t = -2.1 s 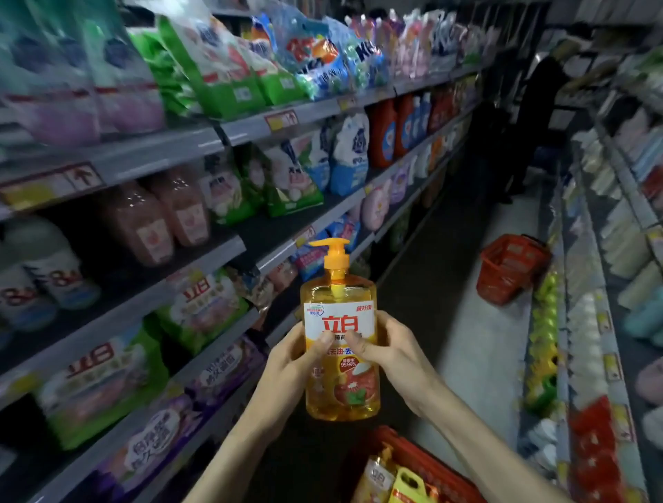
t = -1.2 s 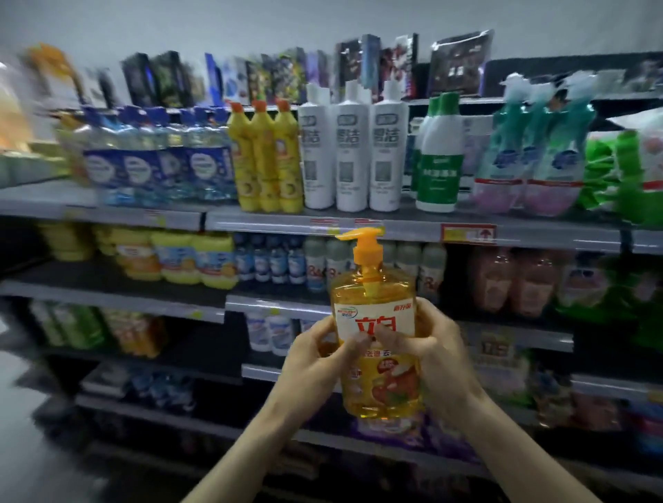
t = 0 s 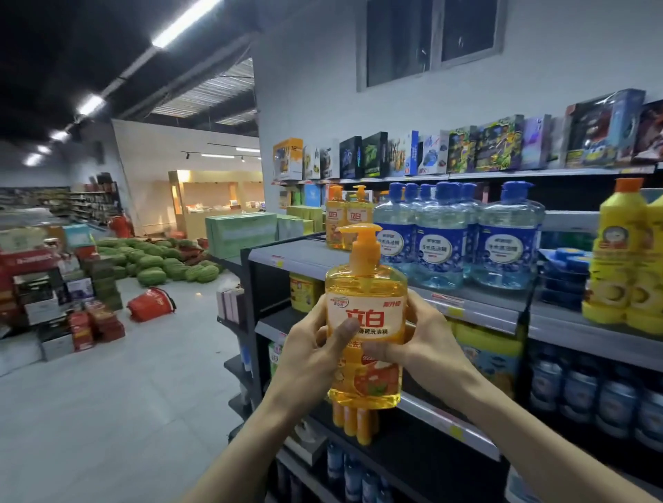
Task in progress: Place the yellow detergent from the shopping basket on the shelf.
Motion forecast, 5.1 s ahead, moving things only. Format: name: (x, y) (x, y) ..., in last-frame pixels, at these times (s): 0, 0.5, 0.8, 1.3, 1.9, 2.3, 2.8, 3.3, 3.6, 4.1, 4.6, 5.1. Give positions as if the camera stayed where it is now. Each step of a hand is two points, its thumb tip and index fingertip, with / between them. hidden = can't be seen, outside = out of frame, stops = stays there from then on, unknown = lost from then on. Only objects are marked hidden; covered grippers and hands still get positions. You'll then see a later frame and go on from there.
orange pump bottle of dish soap: (366, 330) (332, 240) (315, 221) (290, 215) (295, 224) (291, 222) (296, 221) (307, 219) stops
left hand: (356, 319)/(357, 298) (325, 232)/(325, 223) (306, 216)/(306, 205) (280, 205)/(284, 199) (286, 209)/(293, 210) (285, 232)/(291, 219) (288, 237)/(296, 231) (297, 233)/(303, 232) (300, 233)/(308, 229) (303, 235)/(310, 227) (304, 243)/(309, 246) (333, 253)/(339, 250)
right hand: (361, 345)/(374, 297) (330, 251)/(340, 220) (311, 230)/(322, 204) (288, 222)/(297, 204) (292, 222)/(300, 211) (289, 237)/(295, 219) (288, 239)/(297, 224) (297, 235)/(309, 225) (299, 234)/(310, 227) (304, 237)/(313, 229) (310, 244)/(319, 247) (337, 256)/(351, 250)

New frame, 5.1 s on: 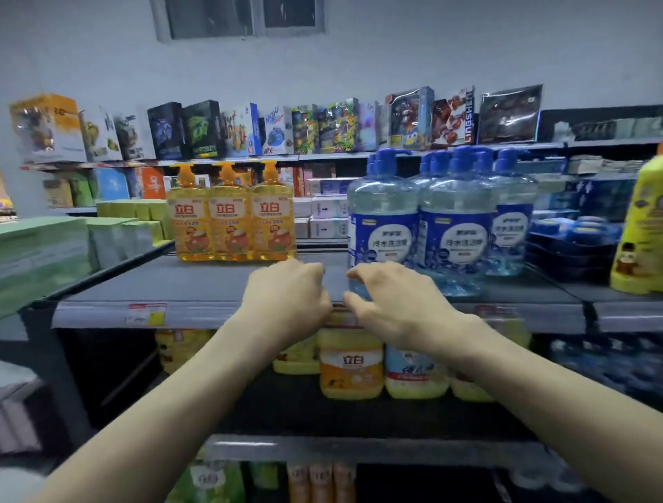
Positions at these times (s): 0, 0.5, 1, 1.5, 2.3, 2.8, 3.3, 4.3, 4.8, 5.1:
left hand: (328, 283)/(323, 274) (624, 480)/(598, 447) outside outside unknown
right hand: (345, 290)/(348, 269) outside/(657, 445) outside outside unknown

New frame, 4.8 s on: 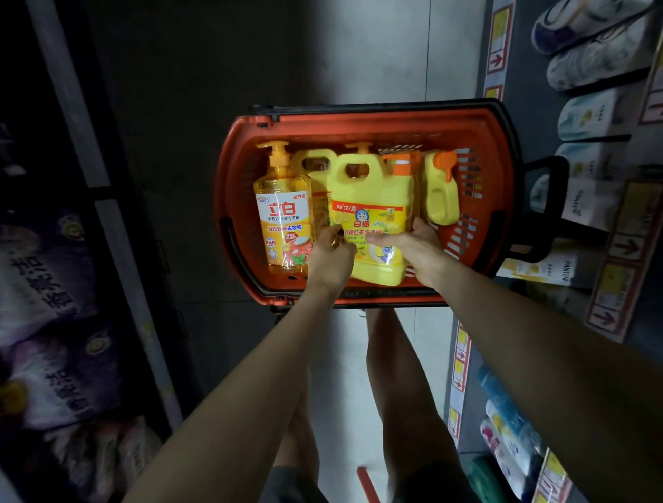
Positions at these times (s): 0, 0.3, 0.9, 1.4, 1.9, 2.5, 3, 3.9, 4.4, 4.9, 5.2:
yellow detergent jug with orange pump: (370, 220) (389, 230) (312, 352) hidden hidden hidden hidden hidden hidden outside outside
left hand: (350, 244)/(343, 225) (342, 229)/(351, 234) (137, 283)/(264, 282) unknown
right hand: (362, 236)/(384, 219) (387, 257)/(396, 231) (322, 480)/(363, 291) unknown

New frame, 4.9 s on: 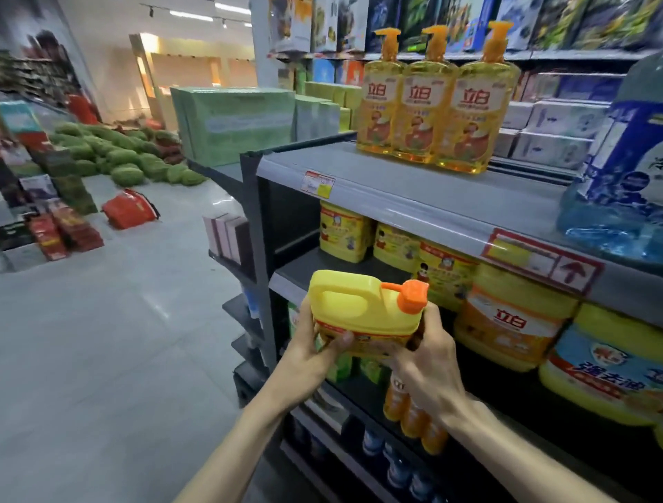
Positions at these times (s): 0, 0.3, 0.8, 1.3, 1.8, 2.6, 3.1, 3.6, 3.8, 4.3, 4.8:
yellow detergent jug with orange pump: (365, 316) (355, 296) (361, 277) (373, 269) (374, 270) (384, 254) stops
left hand: (349, 330)/(330, 287) (332, 304)/(327, 271) (341, 277)/(340, 251) (358, 255)/(354, 237) (345, 289)/(345, 264) (360, 258)/(359, 239) (362, 271)/(364, 263) (368, 274)/(368, 257) (360, 286)/(366, 278) (395, 327)/(401, 317) outside
right hand: (378, 339)/(401, 297) (361, 316)/(374, 284) (357, 283)/(394, 268) (368, 271)/(407, 255) (352, 315)/(393, 278) (360, 279)/(409, 254) (366, 282)/(397, 266) (372, 281)/(401, 262) (372, 283)/(397, 270) (414, 348)/(435, 336) outside

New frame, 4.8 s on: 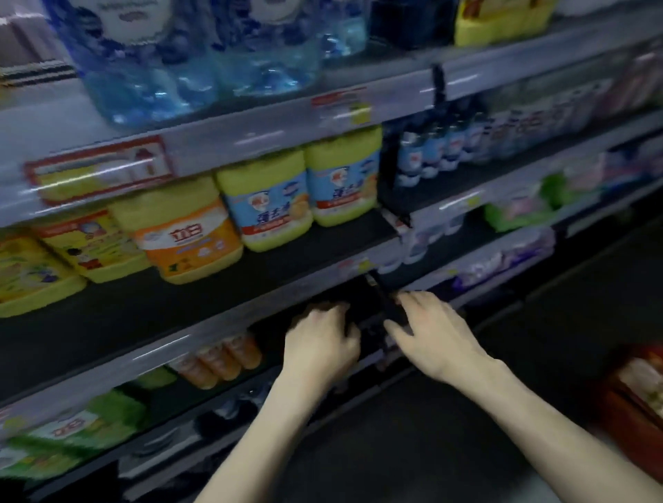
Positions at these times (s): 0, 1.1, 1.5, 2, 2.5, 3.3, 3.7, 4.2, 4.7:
orange pump bottle of dish soap: hidden (639, 385) (639, 385) (639, 385) (639, 385) (639, 381) (639, 384) outside outside
left hand: (356, 323)/(351, 313) outside/(662, 358) outside outside outside (650, 378)/(638, 373) (662, 375)/(646, 378) outside outside
right hand: (387, 322)/(397, 302) outside outside outside outside (651, 385)/(651, 394) (649, 386)/(644, 391) (662, 396)/outside outside

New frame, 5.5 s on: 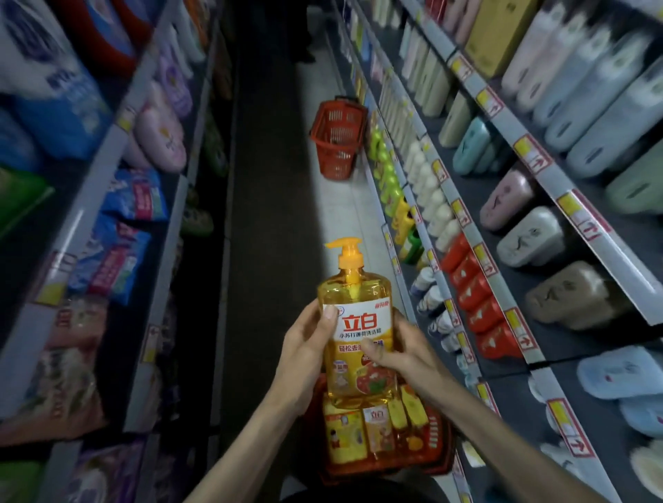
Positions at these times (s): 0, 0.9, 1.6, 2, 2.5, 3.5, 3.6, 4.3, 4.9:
orange pump bottle of dish soap: (357, 334) (214, 454) hidden hidden hidden hidden hidden hidden hidden
left hand: (333, 313)/(344, 303) outside/(134, 480) unknown
right hand: (357, 346)/(363, 314) outside/(190, 405) unknown

